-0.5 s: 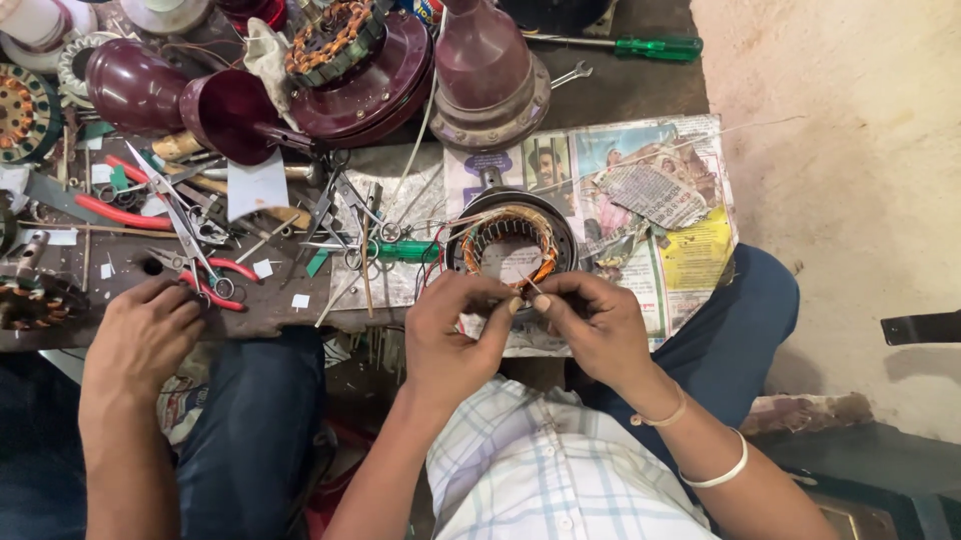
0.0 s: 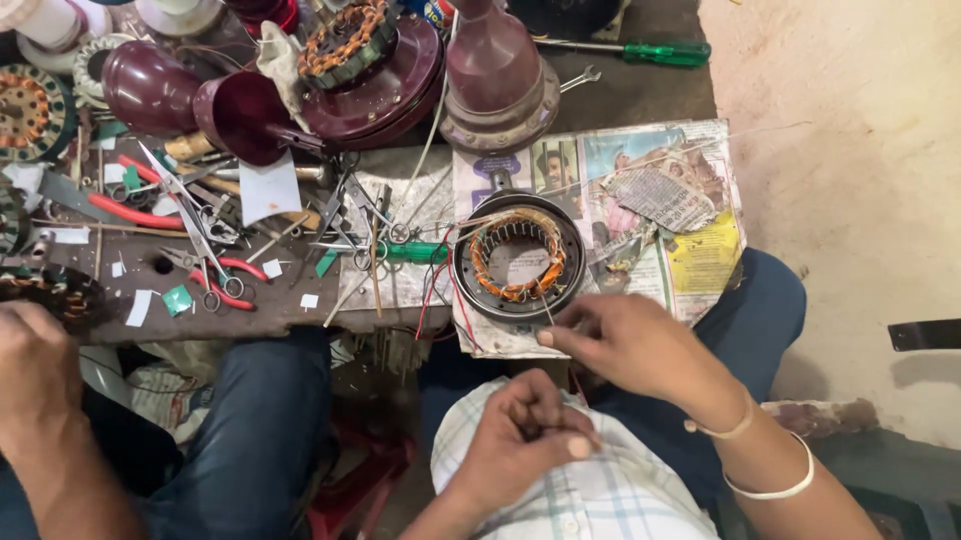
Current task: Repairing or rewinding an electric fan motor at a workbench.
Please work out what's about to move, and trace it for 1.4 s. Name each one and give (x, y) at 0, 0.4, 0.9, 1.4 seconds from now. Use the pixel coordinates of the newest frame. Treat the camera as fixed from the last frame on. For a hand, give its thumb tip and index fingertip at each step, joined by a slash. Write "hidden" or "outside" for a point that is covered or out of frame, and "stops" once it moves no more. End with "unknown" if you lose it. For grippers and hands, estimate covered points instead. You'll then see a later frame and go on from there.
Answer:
copper-wound stator in black round housing: (518, 258) (522, 247) (516, 236) (526, 225)
thin white binding thread: (548, 312) (559, 287) (560, 335) (625, 306)
left hand: (572, 442)/(544, 416) (558, 313)/(541, 266) (542, 289)/(547, 261) (559, 288)/(547, 256)
right hand: (549, 338)/(567, 335) (612, 262)/(591, 285) (588, 349)/(558, 340) (696, 333)/(688, 357)

